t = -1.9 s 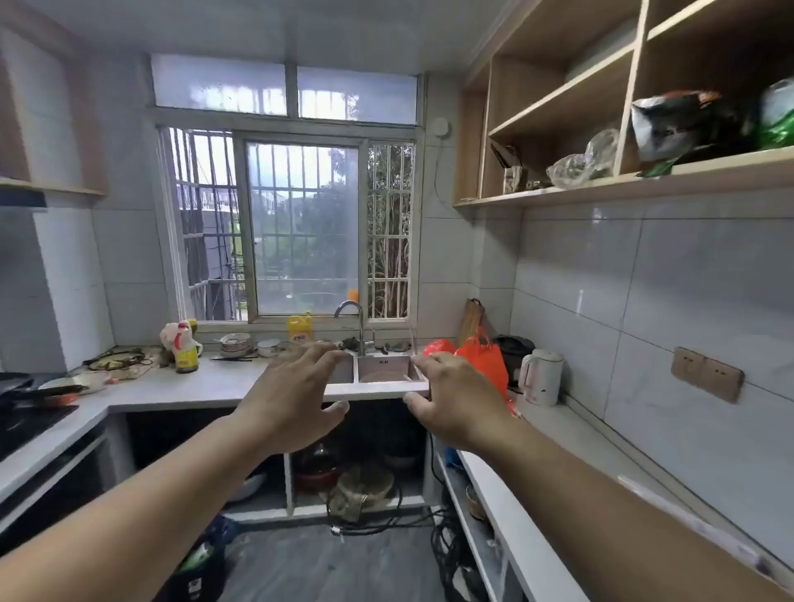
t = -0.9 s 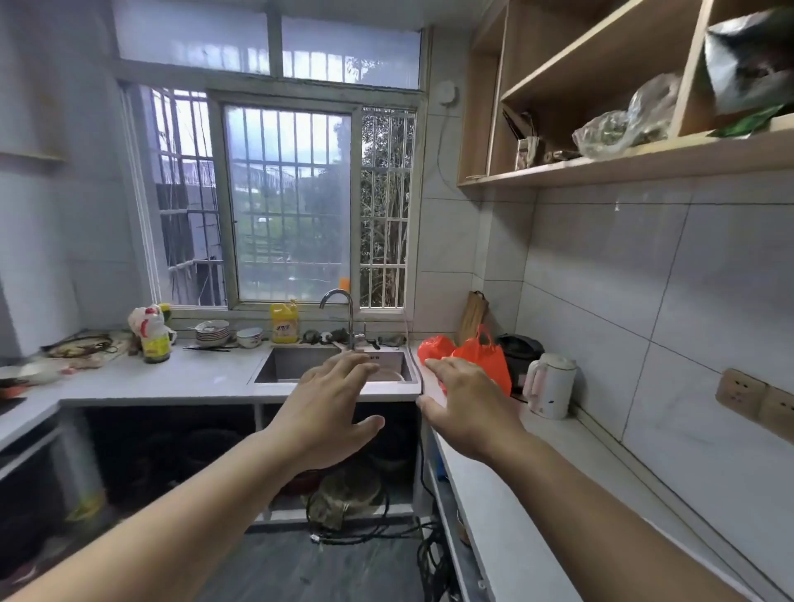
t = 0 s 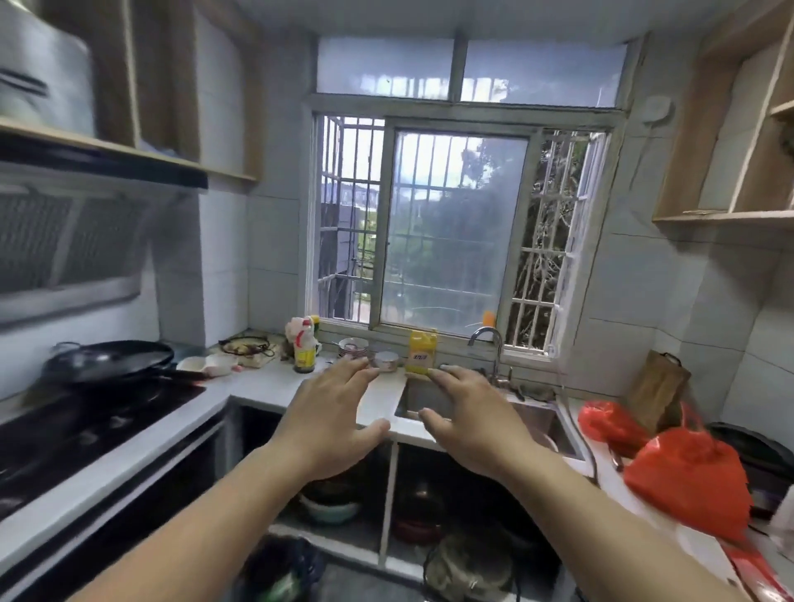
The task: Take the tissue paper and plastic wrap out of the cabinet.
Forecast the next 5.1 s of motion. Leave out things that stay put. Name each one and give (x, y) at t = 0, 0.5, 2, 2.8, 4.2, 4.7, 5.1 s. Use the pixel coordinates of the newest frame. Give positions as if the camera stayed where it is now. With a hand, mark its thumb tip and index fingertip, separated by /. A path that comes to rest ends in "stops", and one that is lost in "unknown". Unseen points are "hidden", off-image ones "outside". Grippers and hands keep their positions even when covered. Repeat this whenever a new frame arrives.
left hand: (391, 417)/(381, 362) (191, 350)/(164, 311) outside unknown
right hand: (417, 405)/(426, 360) (231, 334)/(232, 306) outside outside unknown

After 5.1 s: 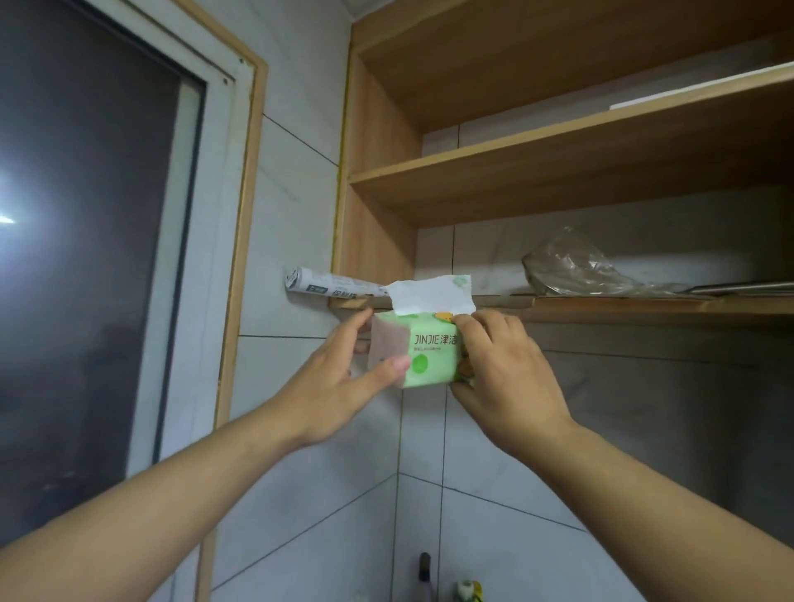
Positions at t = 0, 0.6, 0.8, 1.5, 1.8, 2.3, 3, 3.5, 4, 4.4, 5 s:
green tissue pack: (419, 349) (434, 369) (430, 369) (390, 354) (382, 353) (377, 359) outside outside hidden hidden hidden
labelled plastic wrap roll: (337, 285) (337, 285) (337, 285) (341, 286) (339, 287) (355, 269) (388, 522) outside hidden hidden hidden
left hand: (407, 359)/(375, 302) (373, 357)/(375, 312) (351, 356)/(360, 308) (313, 295)/(323, 277) (309, 291)/(318, 279) (326, 297)/(320, 272) outside/(326, 574) outside unknown
right hand: (457, 381)/(457, 323) (479, 398)/(469, 344) (476, 403)/(466, 348) (424, 386)/(417, 336) (418, 383)/(409, 333) (416, 394)/(410, 336) outside/(573, 589) outside unknown

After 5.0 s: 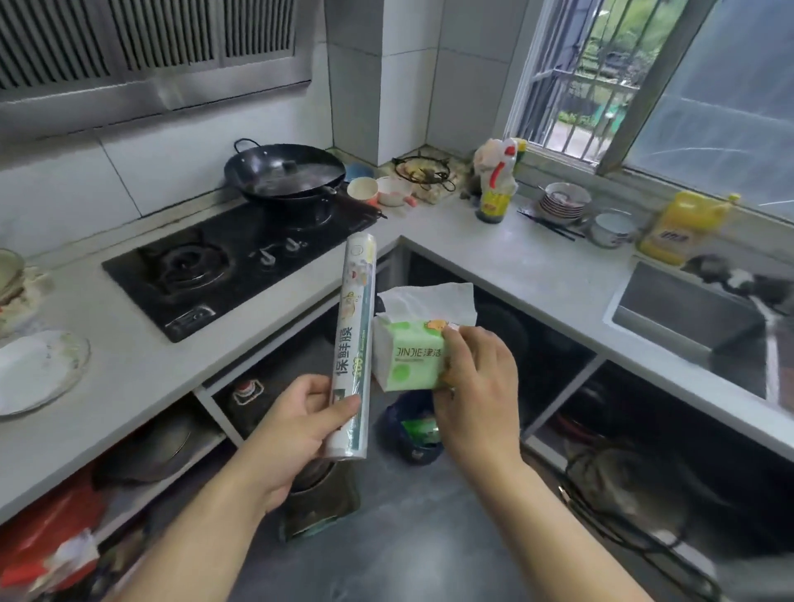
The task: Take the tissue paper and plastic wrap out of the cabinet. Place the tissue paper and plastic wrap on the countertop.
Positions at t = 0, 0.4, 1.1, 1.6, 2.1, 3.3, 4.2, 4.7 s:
green tissue pack: (414, 353) (455, 388) outside outside hidden outside outside outside
labelled plastic wrap roll: (354, 345) (399, 361) outside outside outside outside outside outside
left hand: (358, 402)/(347, 388) (392, 417)/(384, 398) outside outside outside outside outside outside
right hand: (458, 386)/(456, 334) (488, 438)/(494, 377) outside unknown

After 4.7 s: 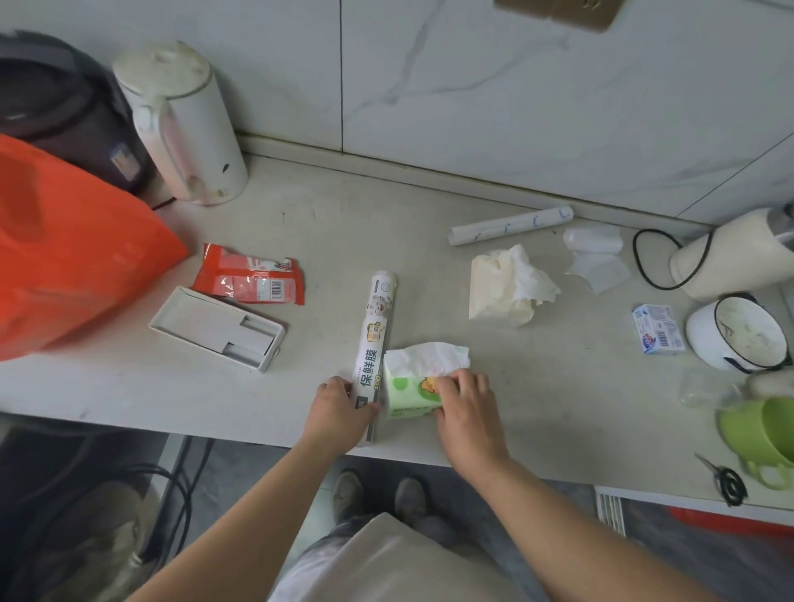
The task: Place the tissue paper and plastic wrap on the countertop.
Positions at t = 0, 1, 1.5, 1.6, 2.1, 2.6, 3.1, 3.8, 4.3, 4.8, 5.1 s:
green tissue pack: (422, 384) (407, 306) (378, 236) (373, 222) (351, 178) (297, 163) (282, 163) stops
labelled plastic wrap roll: (373, 354) (350, 307) (318, 274) (314, 268) (301, 257) (288, 253) (313, 245) (366, 192) (380, 192) (390, 186) (389, 180)
left hand: (376, 403)/(351, 391) (370, 344)/(351, 338) (334, 295)/(326, 300) (328, 290)/(321, 293) (313, 275)/(310, 274) (299, 268)/(295, 270) (327, 257)/(323, 261) (363, 256)/(355, 256) (366, 260)/(362, 258) (371, 260)/(367, 261) (368, 253)/(362, 255)
right hand: (451, 418)/(442, 396) (439, 336)/(429, 319) (405, 252)/(395, 239) (395, 237)/(388, 224) (376, 193)/(365, 179) (329, 183)/(315, 175) (279, 188)/(302, 193) (381, 189)/(377, 177) (395, 184)/(386, 170) (398, 184)/(390, 170) (395, 200)/(392, 185)

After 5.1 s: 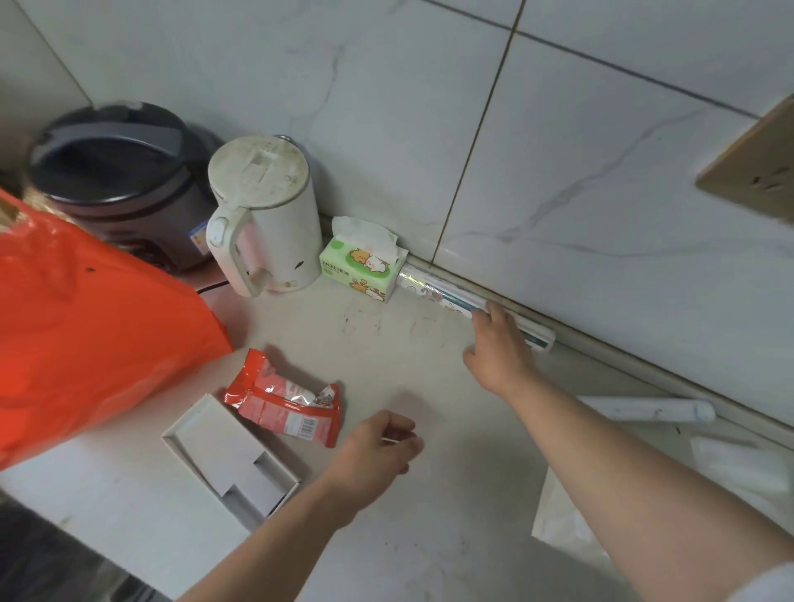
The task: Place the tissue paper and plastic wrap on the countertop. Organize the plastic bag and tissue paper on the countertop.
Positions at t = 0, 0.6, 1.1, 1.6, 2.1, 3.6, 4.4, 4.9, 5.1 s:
small roll of clear plastic bags: (741, 463) (741, 463) (741, 463) (741, 463) (741, 463) (732, 458) outside outside outside
left hand: (421, 443)/(415, 431) (473, 561)/(470, 539) outside outside outside (697, 597)/(700, 571) outside outside outside
right hand: (476, 350)/(477, 328) (530, 564)/(551, 522) outside outside outside (710, 466)/(773, 459) outside outside outside

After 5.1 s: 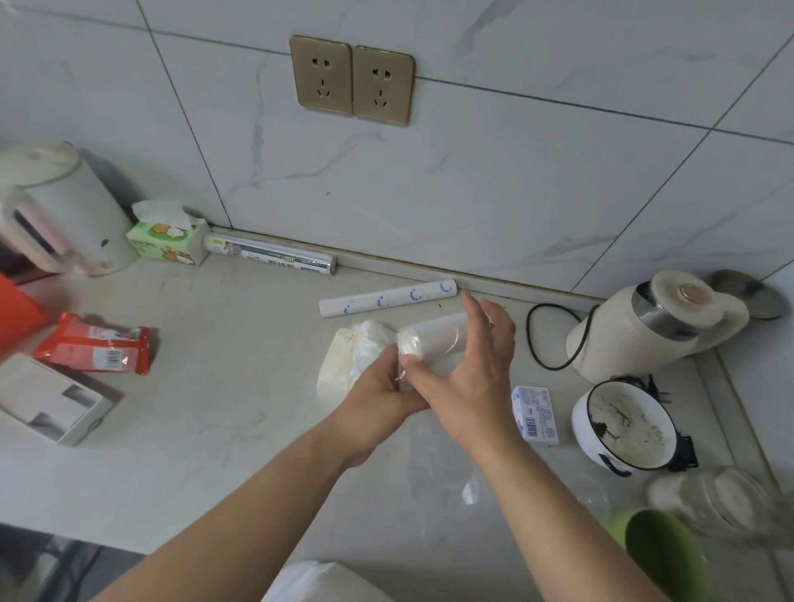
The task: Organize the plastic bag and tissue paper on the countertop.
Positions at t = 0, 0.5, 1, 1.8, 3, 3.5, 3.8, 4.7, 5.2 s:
small roll of clear plastic bags: (437, 338) (424, 328) (414, 302) (435, 262) (421, 266) (418, 277) (419, 280) (406, 285) (408, 292)
left hand: (438, 399)/(439, 358) (430, 341)/(420, 317) (393, 317)/(398, 280) (385, 245)/(386, 243) (396, 270)/(393, 233) (383, 272)/(386, 238) (391, 276)/(388, 250) (388, 294)/(384, 260) (379, 301)/(381, 259)
right hand: (408, 358)/(464, 291) (391, 374)/(457, 284) (433, 317)/(430, 288) (461, 267)/(450, 261) (457, 273)/(443, 247) (448, 268)/(440, 256) (453, 273)/(442, 247) (445, 274)/(430, 255) (446, 286)/(433, 258)

